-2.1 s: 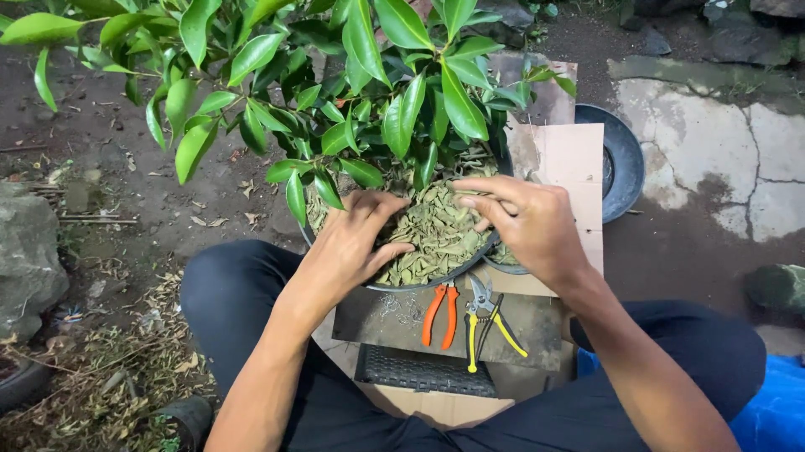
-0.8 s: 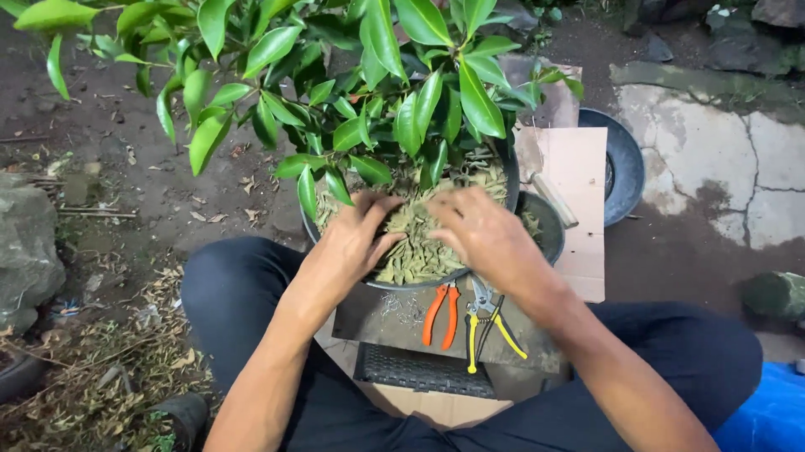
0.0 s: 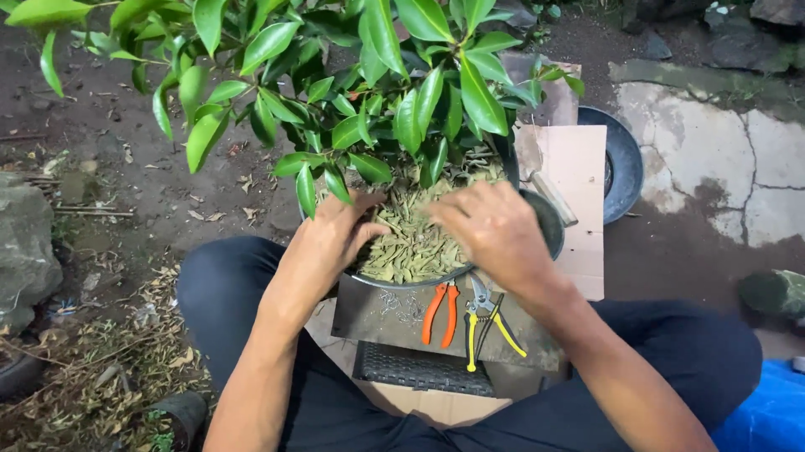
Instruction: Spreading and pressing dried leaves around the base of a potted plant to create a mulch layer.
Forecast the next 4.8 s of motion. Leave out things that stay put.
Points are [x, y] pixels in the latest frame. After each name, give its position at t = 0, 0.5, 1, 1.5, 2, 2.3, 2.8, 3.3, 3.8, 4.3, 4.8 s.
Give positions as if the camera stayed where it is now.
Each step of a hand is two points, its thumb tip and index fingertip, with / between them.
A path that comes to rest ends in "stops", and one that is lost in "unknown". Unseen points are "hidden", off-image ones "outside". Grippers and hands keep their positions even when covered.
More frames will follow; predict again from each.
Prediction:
pile of dried leaves: [410, 235] [410, 233] [423, 232] [440, 227] [445, 227] [440, 228] [421, 236] [399, 231] stops
left hand: [388, 231]/[374, 207] [384, 237]/[398, 207] [397, 242]/[396, 207] [398, 242]/[397, 206] [404, 245]/[394, 205] [395, 244]/[383, 200] [401, 245]/[396, 192] [399, 260]/[389, 199] [378, 248]/[389, 204] [380, 281]/[383, 191] [400, 244]/[399, 185]
right hand: [434, 217]/[430, 206] [428, 226]/[424, 213] [452, 212]/[443, 198] [508, 201]/[499, 192] [556, 222]/[556, 221] [553, 198]/[551, 181] [443, 222]/[449, 194] [408, 257]/[404, 208] [417, 243]/[415, 197] [415, 224]/[409, 178] [422, 229]/[411, 208]

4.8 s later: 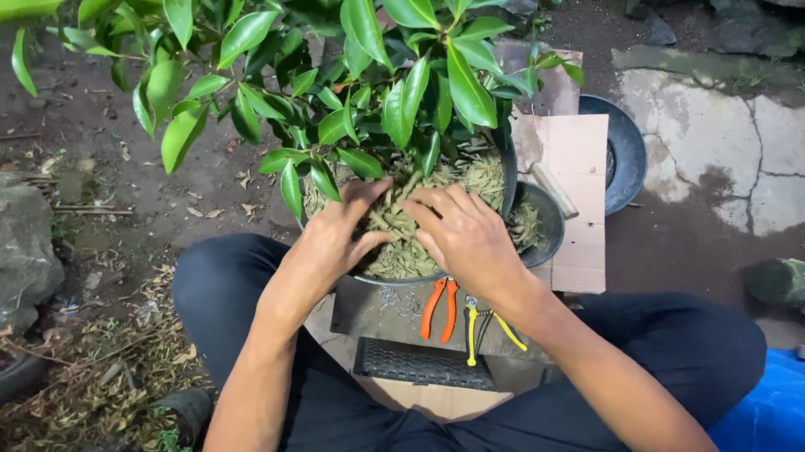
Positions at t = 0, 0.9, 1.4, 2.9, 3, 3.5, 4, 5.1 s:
pile of dried leaves: [399, 230] [408, 232] [422, 228] [413, 228] [420, 226] [399, 231] [395, 232] [410, 231]
left hand: [396, 239]/[393, 180] [386, 229]/[387, 196] [391, 229]/[391, 194] [408, 236]/[412, 195] [400, 242]/[398, 194] [377, 235]/[369, 194] [385, 240]/[385, 193] [387, 227]/[388, 211]
right hand: [417, 224]/[405, 203] [433, 217]/[423, 199] [451, 207]/[449, 190] [427, 227]/[424, 200] [446, 206]/[448, 182] [418, 217]/[411, 195] [401, 250]/[397, 208] [430, 212]/[426, 200]

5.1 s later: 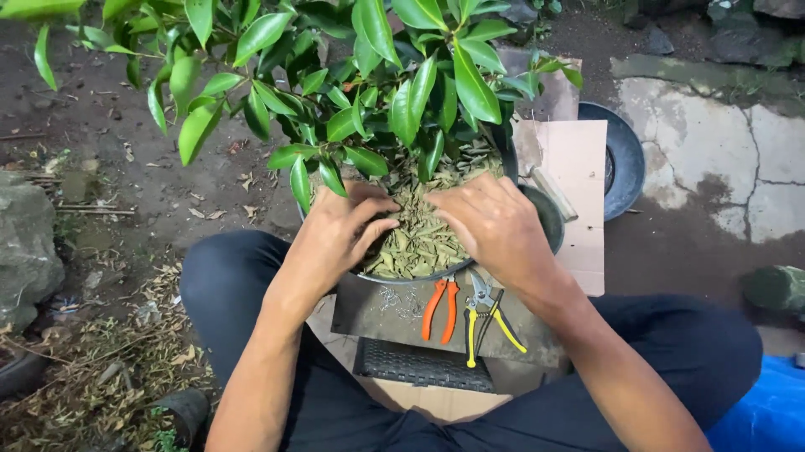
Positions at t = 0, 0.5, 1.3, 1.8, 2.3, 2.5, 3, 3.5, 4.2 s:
pile of dried leaves: [415, 230] [417, 232] [420, 231] [437, 222] [437, 221] [438, 221] [424, 227] [405, 228] [401, 227]
pinch of dried leaves: hidden hidden [439, 200] [549, 183] [549, 209] [547, 211] hidden hidden hidden
left hand: [393, 225]/[394, 209] [390, 221]/[393, 197] [388, 222]/[390, 202] [383, 223]/[389, 200] [388, 223]/[390, 203] [386, 223]/[388, 204] [391, 242]/[388, 204] [396, 251]/[398, 197] [375, 232]/[368, 185]
right hand: [435, 211]/[431, 199] [437, 210]/[427, 194] [443, 210]/[434, 192] [556, 185]/[555, 163] [560, 216]/[554, 221] [559, 218]/[552, 219] [460, 236]/[457, 195] [412, 227]/[405, 198] [417, 224]/[418, 182]

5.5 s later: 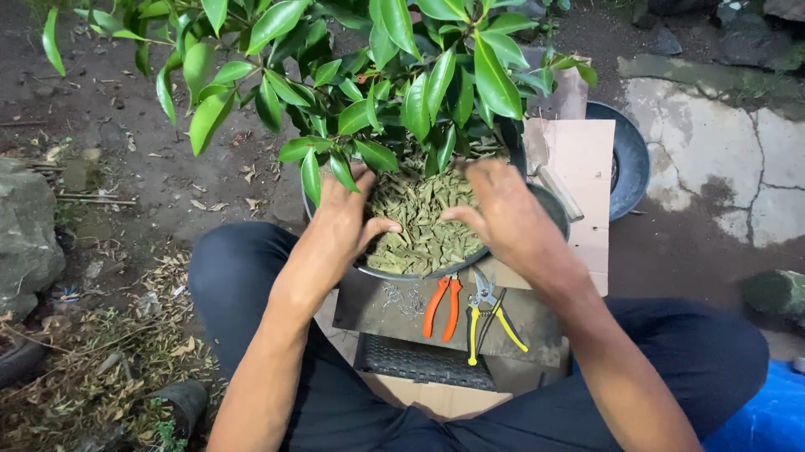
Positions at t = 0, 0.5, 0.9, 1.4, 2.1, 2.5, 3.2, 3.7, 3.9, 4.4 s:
left hand: [400, 223]/[376, 175] [398, 222]/[394, 190] [398, 244]/[400, 180] [393, 226]/[396, 185] [399, 214]/[398, 192] [393, 217]/[399, 193] [390, 212]/[396, 195] [401, 214]/[398, 178] [406, 227]/[403, 181] [393, 230]/[388, 187]
right hand: [444, 211]/[465, 172] [433, 213]/[429, 180] [427, 231]/[418, 196] [428, 230]/[419, 202] [436, 219]/[440, 202] [427, 212]/[433, 202] [413, 229]/[411, 192] [440, 197]/[438, 189] [420, 207]/[424, 180] [438, 228]/[442, 191]

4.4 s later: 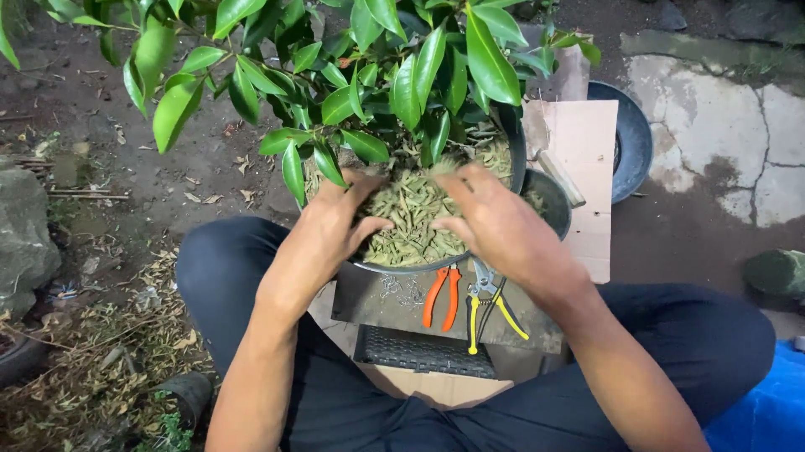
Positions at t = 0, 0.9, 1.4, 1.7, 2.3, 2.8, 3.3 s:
pile of dried leaves: [415, 216] [431, 218] [414, 220] [402, 220] [417, 217] [413, 219] [414, 212]
left hand: [389, 226]/[383, 182] [413, 210]/[407, 178] [351, 163]/[343, 168] [341, 160]/[343, 157] [402, 260]/[397, 179] [381, 196]/[397, 168] [399, 235]/[395, 163]
right hand: [435, 224]/[439, 184] [482, 166]/[462, 157] [481, 180]/[476, 179] [465, 194]/[440, 171] [440, 252]/[431, 169] [452, 200]/[423, 168] [428, 223]/[432, 160]

